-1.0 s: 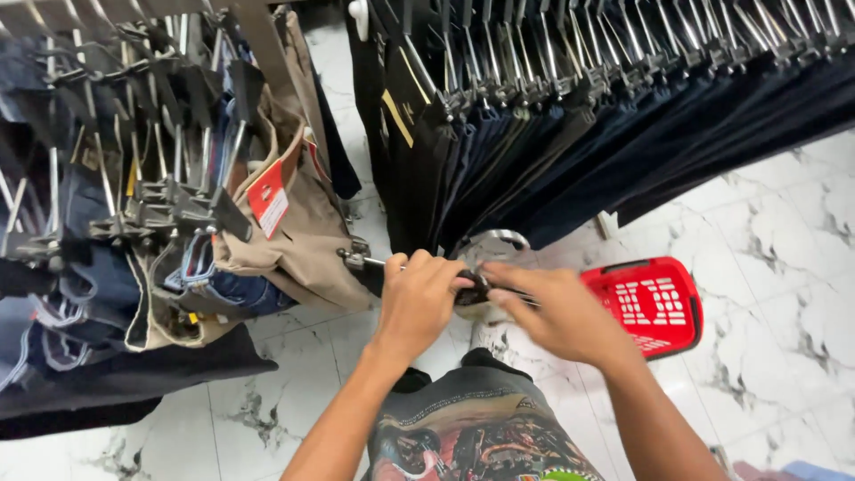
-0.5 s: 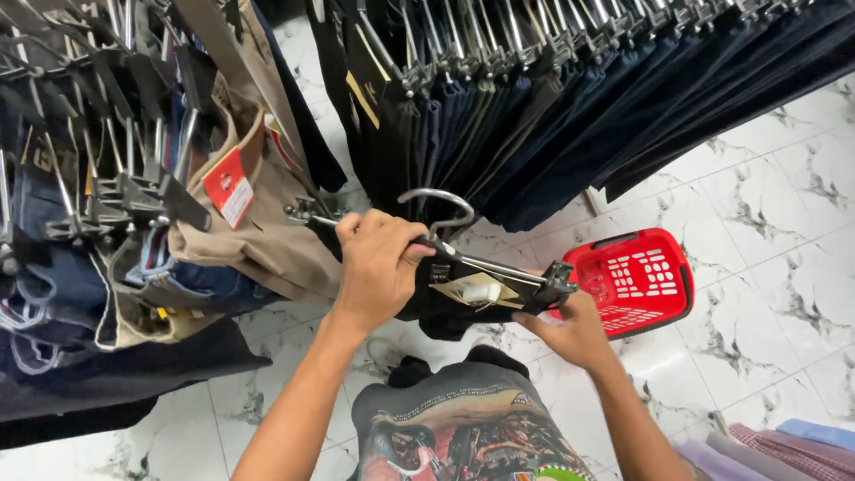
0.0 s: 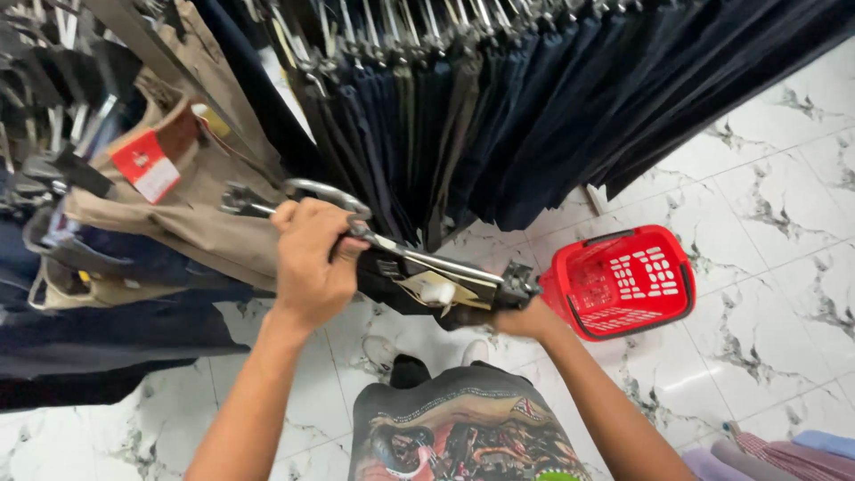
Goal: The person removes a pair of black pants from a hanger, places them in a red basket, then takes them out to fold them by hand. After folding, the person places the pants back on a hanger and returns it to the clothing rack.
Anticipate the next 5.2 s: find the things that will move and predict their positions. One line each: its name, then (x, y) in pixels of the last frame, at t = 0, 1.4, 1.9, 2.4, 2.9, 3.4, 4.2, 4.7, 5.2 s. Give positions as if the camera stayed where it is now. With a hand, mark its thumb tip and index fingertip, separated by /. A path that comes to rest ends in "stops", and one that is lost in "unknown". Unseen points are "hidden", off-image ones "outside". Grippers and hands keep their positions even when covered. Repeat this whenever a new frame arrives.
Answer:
black pants on a clip hanger: (401, 274) (413, 279) (414, 257) (430, 238) (422, 237) (430, 236) (423, 235) (322, 246) (318, 235)
left hand: (365, 237)/(364, 234) (380, 240)/(369, 238) (422, 239)/(429, 232) (369, 278)/(353, 273) (356, 283)/(360, 256) (382, 291)/(389, 262) (393, 308)/(404, 306) (317, 271)/(322, 262) (291, 285)/(297, 274)
right hand: (475, 317)/(470, 294) (486, 346)/(484, 337) (437, 226)/(437, 245) (485, 192)/(473, 205) (493, 166)/(479, 186) (501, 160)/(488, 174) (489, 155)/(489, 181) (337, 231)/(316, 221) (340, 214)/(347, 217)

